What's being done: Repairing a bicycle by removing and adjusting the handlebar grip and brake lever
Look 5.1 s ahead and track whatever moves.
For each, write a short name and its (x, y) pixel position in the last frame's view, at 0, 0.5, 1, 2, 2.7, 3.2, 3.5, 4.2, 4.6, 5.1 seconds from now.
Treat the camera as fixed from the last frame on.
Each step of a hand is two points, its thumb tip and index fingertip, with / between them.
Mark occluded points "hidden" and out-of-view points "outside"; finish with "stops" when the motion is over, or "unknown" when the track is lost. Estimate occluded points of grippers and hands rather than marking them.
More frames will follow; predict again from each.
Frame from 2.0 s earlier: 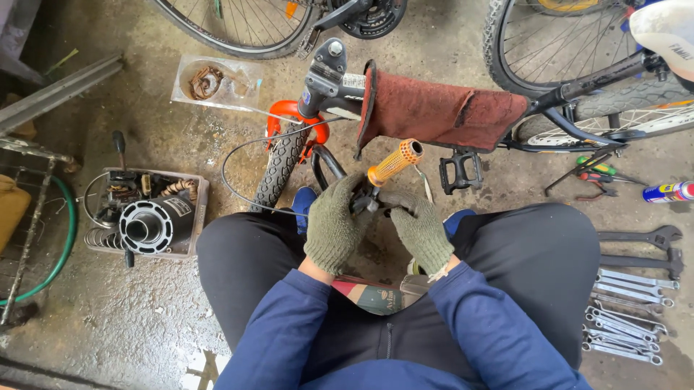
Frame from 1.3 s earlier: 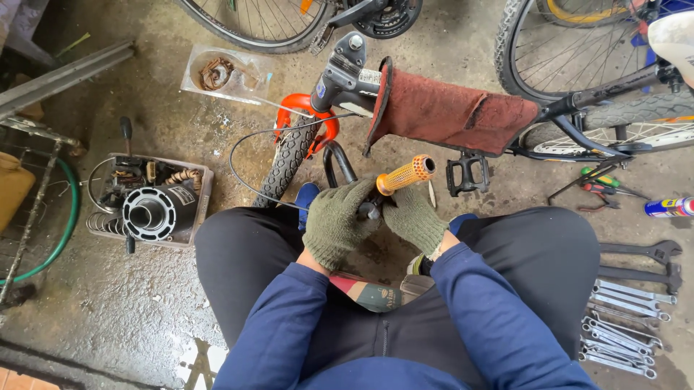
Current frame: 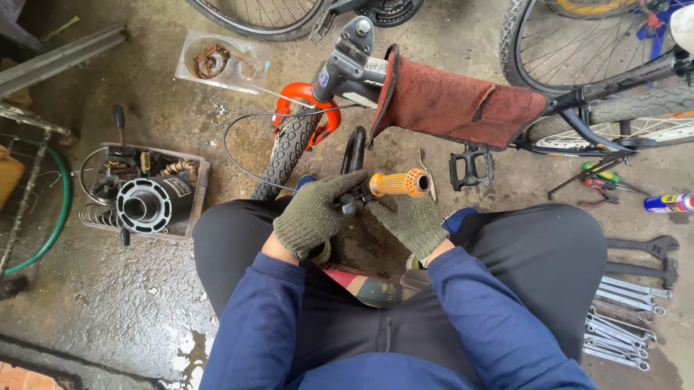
black handlebar with orange grips and brake lever: (371, 187) (376, 184) (380, 183) (381, 179) (384, 171) (384, 169) (384, 170) (389, 169) (388, 170) (386, 163)
left hand: (349, 206)/(364, 176) (361, 199)/(370, 170) (360, 196)/(371, 168) (362, 190)/(371, 156) (373, 194)/(374, 162) (377, 194)/(376, 166) (375, 198)/(377, 167) (386, 192)/(380, 162) (382, 192)/(379, 165) (374, 203)/(375, 157)
right hand: (372, 210)/(380, 180) (377, 204)/(387, 177) (397, 194)/(400, 167) (386, 204)/(389, 176) (392, 196)/(391, 185) (387, 211)/(390, 190) (391, 215)/(393, 189) (393, 189)/(395, 182) (395, 190)/(395, 183) (377, 198)/(385, 184)

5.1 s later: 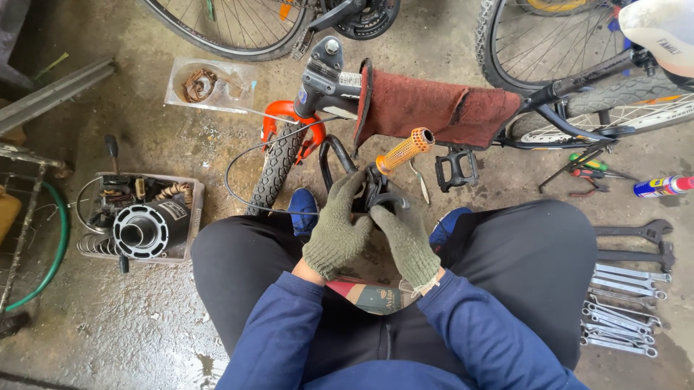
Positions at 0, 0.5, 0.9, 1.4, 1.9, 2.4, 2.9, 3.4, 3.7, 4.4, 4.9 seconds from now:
long silver hex key: (268, 115) (268, 115) (268, 115) (288, 119) (262, 113) (268, 115) (256, 103) (322, 157) (337, 203) (336, 197) (330, 196)
front bicycle wheel with orange fork: (281, 156) (281, 156) (281, 156) (295, 140) (288, 148) (296, 146) (287, 148) stops
left hand: (366, 214)/(364, 168) (362, 214)/(367, 171) (352, 200)/(363, 167) (293, 126)/(278, 116) (281, 109)/(284, 115) (294, 115)/(294, 120) (283, 117)/(280, 114) (299, 181)/(302, 170) (318, 213)/(315, 206) (318, 202)/(316, 204) (320, 207)/(318, 182)
right hand: (368, 209)/(376, 194) (373, 204)/(386, 194) (373, 200)/(385, 189) (385, 205)/(388, 188) (379, 208)/(384, 190) (378, 209)/(384, 189) (381, 206)/(388, 189) (379, 207)/(382, 194) (377, 206)/(385, 192) stops

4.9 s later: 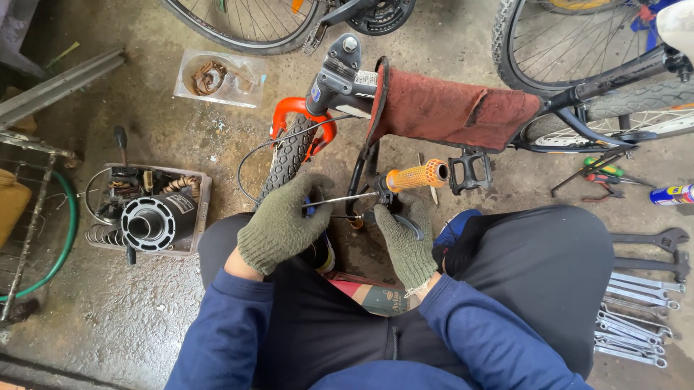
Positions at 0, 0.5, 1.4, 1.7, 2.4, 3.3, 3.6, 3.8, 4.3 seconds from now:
black handlebar with orange grips and brake lever: (384, 185) (384, 183) (393, 179) (396, 178) (386, 189) (389, 192) (397, 188) (392, 190) (385, 198)
long silver hex key: (338, 199) (334, 199) (359, 195) (360, 189) (357, 205) hidden hidden hidden hidden
left hand: (327, 210)/(326, 184) (307, 189)/(319, 175) (334, 193)/(346, 198) (334, 192)/(337, 186) (325, 189)/(339, 218) (369, 200)/(371, 191) (375, 204)/(370, 201) (375, 215)/(381, 190) (367, 211)/(375, 201)
right hand: (381, 213)/(397, 200) (379, 212)/(392, 197) (390, 206)/(397, 193) (391, 204)/(401, 192) (370, 204)/(385, 193) (396, 211)/(391, 198) (387, 209)/(395, 205) (385, 208)/(391, 203) (391, 218)/(401, 206)

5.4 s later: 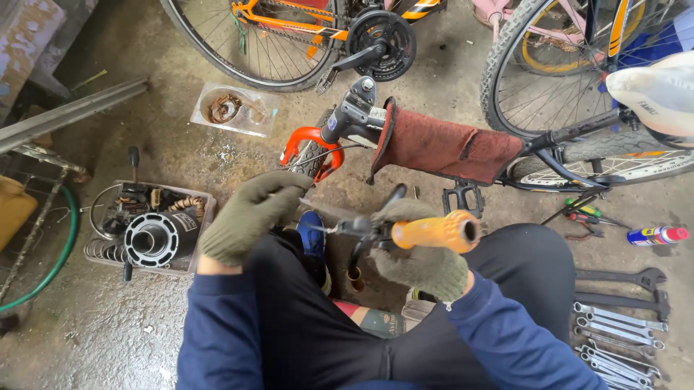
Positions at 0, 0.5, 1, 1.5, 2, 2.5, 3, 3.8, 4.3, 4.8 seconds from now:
black handlebar with orange grips and brake lever: (390, 233) (405, 246) (394, 259) (381, 220) (371, 215) (375, 226) (373, 228) (322, 198) (358, 144) (455, 166)
long silver hex key: (323, 210) (335, 204) (398, 166) (405, 171) (409, 174) (413, 176) (454, 179) (381, 290) (490, 233) (465, 267)
left hand: (301, 197)/(309, 186) (365, 274)/(351, 235) (398, 266)/(379, 221) (397, 216)/(379, 184) (393, 210)/(380, 192) (393, 230)/(385, 206) (393, 234)/(387, 207) (306, 174)/(312, 166) (351, 59)/(319, 32) (519, 52)/(485, 43)
right hand: (379, 245)/(381, 220) (377, 238)/(399, 246) (360, 248)/(383, 246) (359, 208)/(377, 195) (364, 238)/(369, 200) (414, 175)/(408, 181) (477, 157)/(465, 153) (373, 287)/(378, 271) (438, 214)/(446, 186) (469, 240)/(460, 214)

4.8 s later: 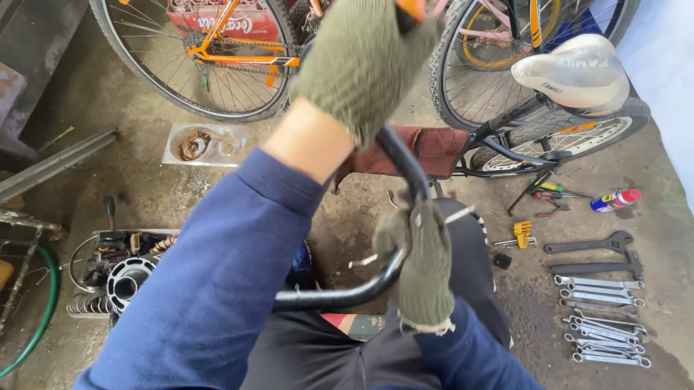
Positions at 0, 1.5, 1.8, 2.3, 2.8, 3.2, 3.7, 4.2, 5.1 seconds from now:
black handlebar with orange grips and brake lever: (390, 146) (364, 272) (331, 274) (275, 225) (279, 226) (305, 231) (304, 232) (290, 234) (312, 238)
long silver hex key: (418, 236) hidden hidden (376, 216) (395, 210) (357, 207) (351, 214) (335, 192) (356, 216)
left hand: (417, 42)/(391, 40) (371, 297)/(349, 237) (341, 304)/(318, 246) (284, 245)/(279, 209) (291, 244)/(281, 205) (322, 250)/(300, 208) (317, 248)/(286, 207) (304, 253)/(287, 211) (335, 253)/(301, 203)
right hand: (417, 211)/(406, 190) (393, 280)/(385, 249) (355, 289)/(349, 258) (373, 221)/(366, 189) (380, 225)/(369, 204) (339, 206)/(334, 196) (330, 204)/(324, 189) (326, 205)/(320, 187) (329, 213)/(318, 193)

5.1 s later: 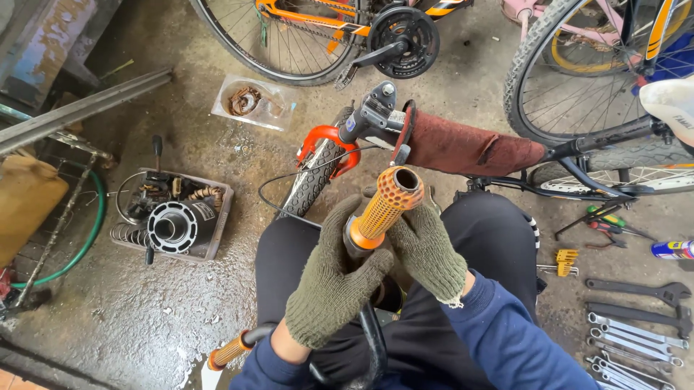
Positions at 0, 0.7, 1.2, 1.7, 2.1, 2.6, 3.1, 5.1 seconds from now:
black handlebar with orange grips and brake lever: (360, 241) (362, 244) (350, 239) (357, 240) (367, 239) (370, 239) (367, 244) (397, 289)
long silver hex key: (410, 225) (407, 243) (404, 256) (404, 260) (409, 260) (409, 270) (406, 267) hidden
left hand: (383, 264)/(356, 203) (361, 261)/(354, 217) (355, 250)/(353, 213) (362, 253)/(356, 214) (367, 259)/(355, 214) (370, 255)/(362, 215) (365, 256)/(365, 222) (372, 272)/(384, 257)
right hand: (382, 217)/(372, 192) (391, 227)/(384, 209) (429, 280)/(421, 258) (435, 288)/(427, 262) (435, 289)/(424, 261) (431, 287)/(408, 279) (427, 295)/(419, 273) unknown

